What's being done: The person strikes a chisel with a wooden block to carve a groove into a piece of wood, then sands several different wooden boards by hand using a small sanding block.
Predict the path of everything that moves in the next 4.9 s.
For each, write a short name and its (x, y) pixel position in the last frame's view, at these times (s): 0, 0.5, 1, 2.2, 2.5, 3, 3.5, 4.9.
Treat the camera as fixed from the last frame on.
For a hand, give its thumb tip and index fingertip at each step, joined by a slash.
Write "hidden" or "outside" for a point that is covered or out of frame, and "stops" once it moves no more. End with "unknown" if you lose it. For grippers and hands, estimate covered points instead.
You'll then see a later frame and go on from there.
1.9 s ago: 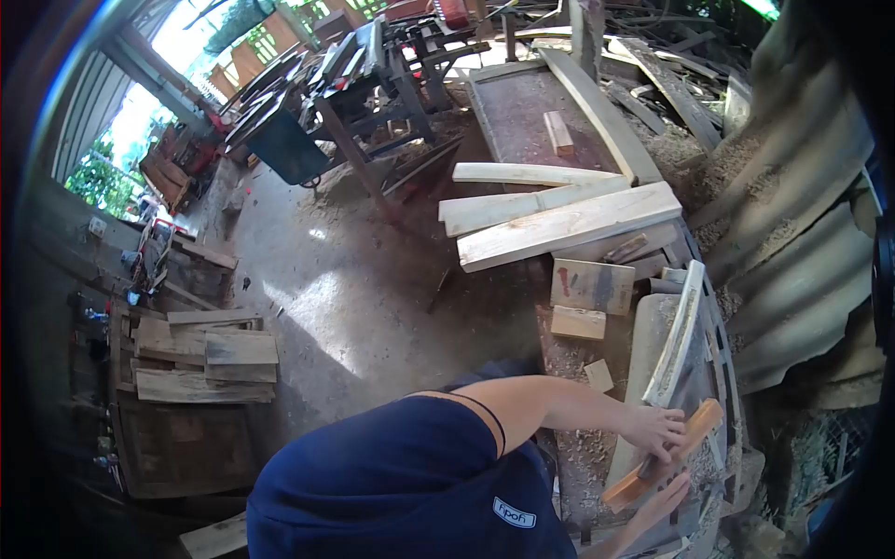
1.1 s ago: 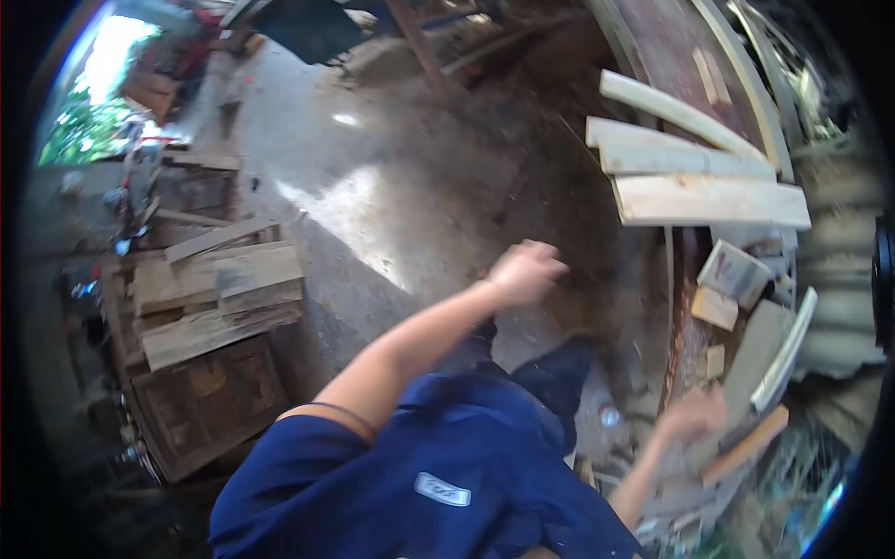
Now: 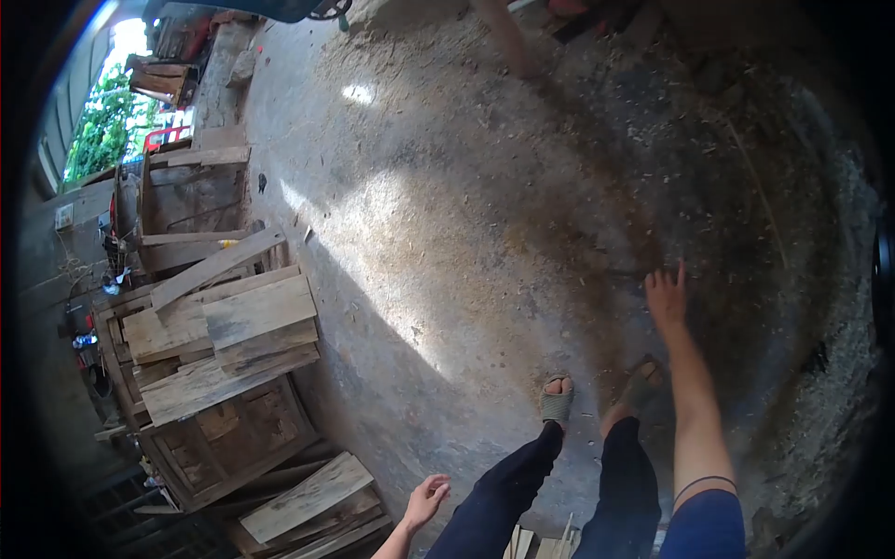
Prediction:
dark-handled chisel: (629, 274) (626, 323) (584, 440) hidden hidden hidden hidden hidden
left hand: (446, 485)/(447, 478) (470, 448)/(471, 434) (590, 427)/(589, 403) unknown
right hand: (651, 286)/(649, 276) (628, 320)/(654, 314) (589, 416)/(609, 400) unknown

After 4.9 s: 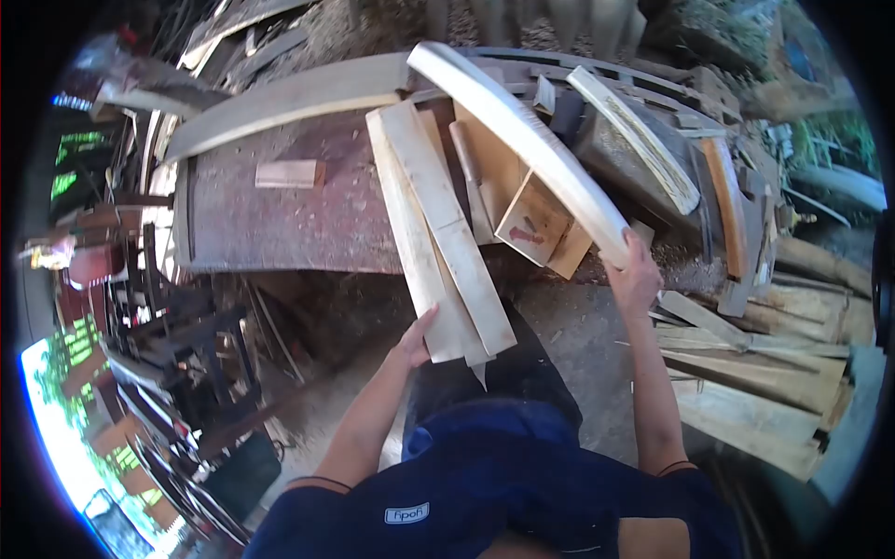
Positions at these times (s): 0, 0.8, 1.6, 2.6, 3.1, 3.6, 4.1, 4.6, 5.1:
wide pale wooden plank: (524, 137) (521, 179) stops
curved notched wooden slat: (415, 238) (420, 236) (424, 266) (429, 242) (404, 287) (406, 286) (376, 288) (384, 284) (373, 340)
curved pale wooden slat: (450, 228) (454, 223) (459, 242) (548, 144) (551, 150) stops
curved pale wooden slat: (438, 259) (439, 251) (427, 268) (539, 170) stops
dark curled sandpaper: (566, 115) (566, 115) (566, 115) (566, 115) (566, 115) (566, 115) (566, 115) (548, 106) (348, 264)
left hand: (434, 305)/(451, 310) (430, 304)/(454, 307) (443, 339)/(476, 335) (439, 280)/(493, 283) (438, 324)/(452, 316) (422, 337)/(463, 320) (367, 345)/(416, 329) (353, 353)/(408, 331) (339, 389)/(379, 382)
right hand: (609, 254)/(628, 229) (472, 306)/(503, 268) (463, 342)/(490, 311) (615, 220)/(619, 186) (615, 221)/(624, 189) (613, 221)/(624, 192) (601, 185)/(600, 167) (570, 116)/(561, 112) (391, 289)/(368, 277)

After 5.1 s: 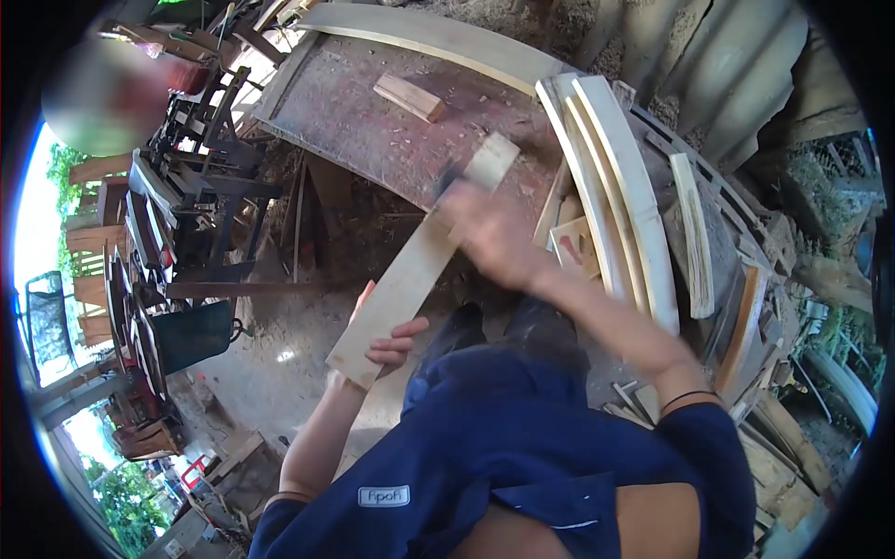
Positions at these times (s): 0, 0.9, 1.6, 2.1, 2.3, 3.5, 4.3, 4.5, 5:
curved notched wooden slat: (422, 261) (386, 259) (387, 260) (385, 271) (401, 261) (375, 284) (372, 283) (383, 275) (392, 271)
dark curled sandpaper: (450, 186) (396, 205) (492, 131) (490, 149) (340, 273) (400, 214) (497, 291) (418, 197) (430, 195)
left hand: (369, 284)/(413, 296) (332, 284)/(366, 291) (325, 276)/(365, 298) (344, 292)/(365, 292) (339, 305)/(355, 295) (316, 302)/(364, 300) (324, 295)/(372, 288) (336, 286)/(384, 282) (349, 288)/(396, 284)
right hand: (471, 226)/(458, 206) (419, 216)/(415, 207) (483, 154)/(486, 156) (483, 174)/(486, 187) (389, 280)/(378, 272) (406, 247)/(402, 232) (502, 287)/(508, 276) (431, 227)/(436, 216) (443, 236)/(444, 221)

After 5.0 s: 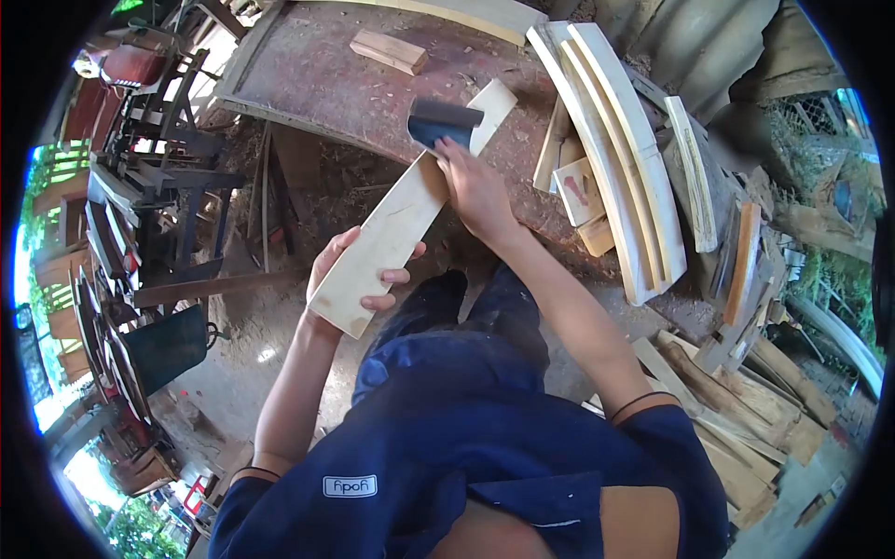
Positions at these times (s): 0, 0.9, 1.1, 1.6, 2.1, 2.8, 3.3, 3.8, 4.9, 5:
curved notched wooden slat: (408, 208) (417, 209) (400, 217) (406, 192) (385, 180) (372, 196) (372, 198) (382, 190) (383, 190) (378, 204)
dark curled sandpaper: (442, 126) (497, 103) (495, 99) (358, 267) (357, 208) (407, 103) (374, 150) (330, 242) (470, 57) (437, 72)
left hand: (357, 233)/(411, 225) (369, 239)/(409, 246) (363, 233)/(401, 239) (356, 226)/(389, 230) (328, 254)/(357, 254) (305, 255)/(354, 246) (307, 259)/(353, 253) (310, 262)/(351, 256) (321, 263)/(352, 255) (330, 269)/(355, 257)
right hand: (458, 170)/(457, 155) (478, 128)/(476, 124) (476, 111)/(486, 104) (407, 277)/(375, 268) (388, 225)/(366, 221) (402, 136)/(404, 135) (396, 178)/(384, 164) (364, 228)/(344, 220) (452, 69)/(455, 64) (427, 93)/(423, 81)

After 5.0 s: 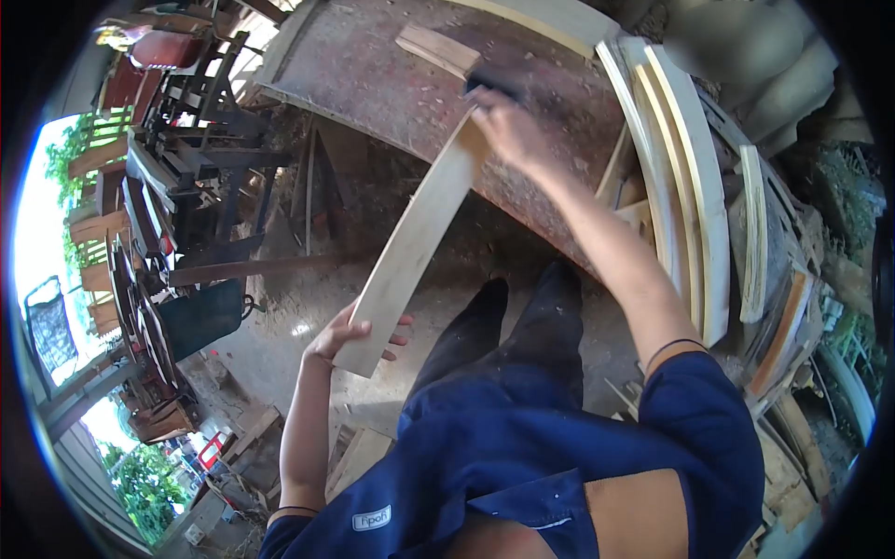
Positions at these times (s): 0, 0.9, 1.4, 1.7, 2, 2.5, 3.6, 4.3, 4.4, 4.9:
curved notched wooden slat: (415, 240) (411, 247) (406, 271) (399, 288) (400, 274) (404, 272) (416, 288) (432, 271) (431, 266) (457, 247)
dark curled sandpaper: (491, 89) (500, 100) (443, 145) (376, 253) (335, 371) (475, 177) (343, 385) (485, 154) (423, 206) (578, 116)
left hand: (360, 313)/(389, 291) (344, 316)/(390, 316) (351, 315)/(399, 310) (365, 311)/(405, 308) (356, 301)/(400, 297) (366, 307)/(409, 303) (354, 314)/(389, 304) (374, 308)/(400, 303) (377, 305)/(402, 307) (396, 335)/(380, 276)
right hand: (478, 115)/(475, 98) (477, 122)/(478, 115) (442, 188)/(442, 182) (400, 293)/(383, 273) (374, 363)/(354, 344) (462, 219)/(461, 200) (371, 395)/(342, 390) (455, 192)/(461, 182) (424, 253)/(420, 235) (548, 137)/(561, 145)

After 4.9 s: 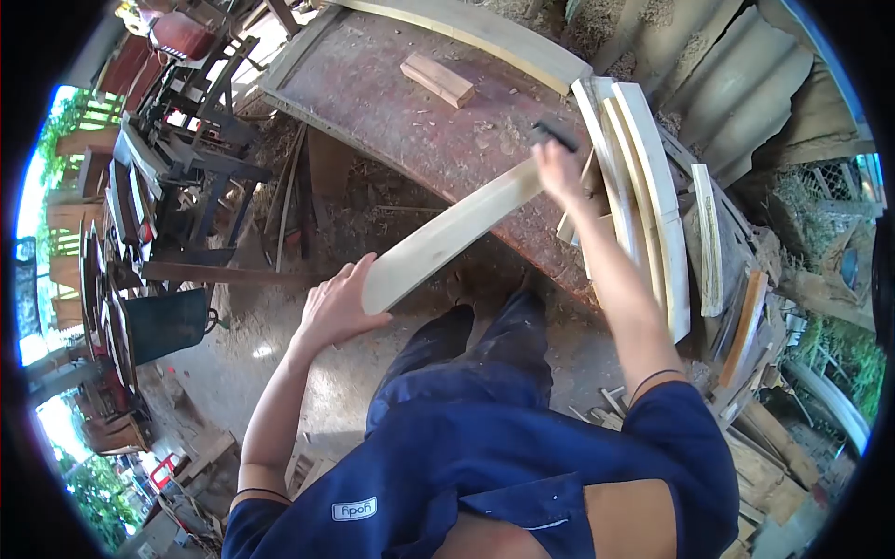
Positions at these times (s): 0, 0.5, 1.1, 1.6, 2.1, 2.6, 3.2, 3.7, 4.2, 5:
curved notched wooden slat: (450, 235) (454, 232) (461, 214) (458, 243) (454, 246) (434, 253) (426, 267) (424, 269) (441, 263) (480, 277)
dark curled sandpaper: (554, 138) (546, 152) (445, 198) (471, 206) (528, 173) (494, 167) (422, 230) (498, 197) (577, 267) (584, 187)
left hand: (389, 314)/(376, 259) (382, 311)/(376, 260) (352, 291)/(372, 232) (381, 332)/(377, 280) (381, 335)/(373, 283) (356, 290)/(410, 301) (363, 290)/(404, 297) (369, 287)/(411, 296) (380, 287)/(421, 295) (427, 301)/(467, 309)
right hand: (529, 154)/(538, 163) (507, 174)/(508, 172) (468, 209)/(464, 209) (482, 221)/(479, 200) (523, 198)/(522, 181) (481, 204)/(478, 194) (448, 252)/(437, 234) (472, 229)/(460, 215) (549, 275)/(548, 274) (515, 233)/(486, 211)

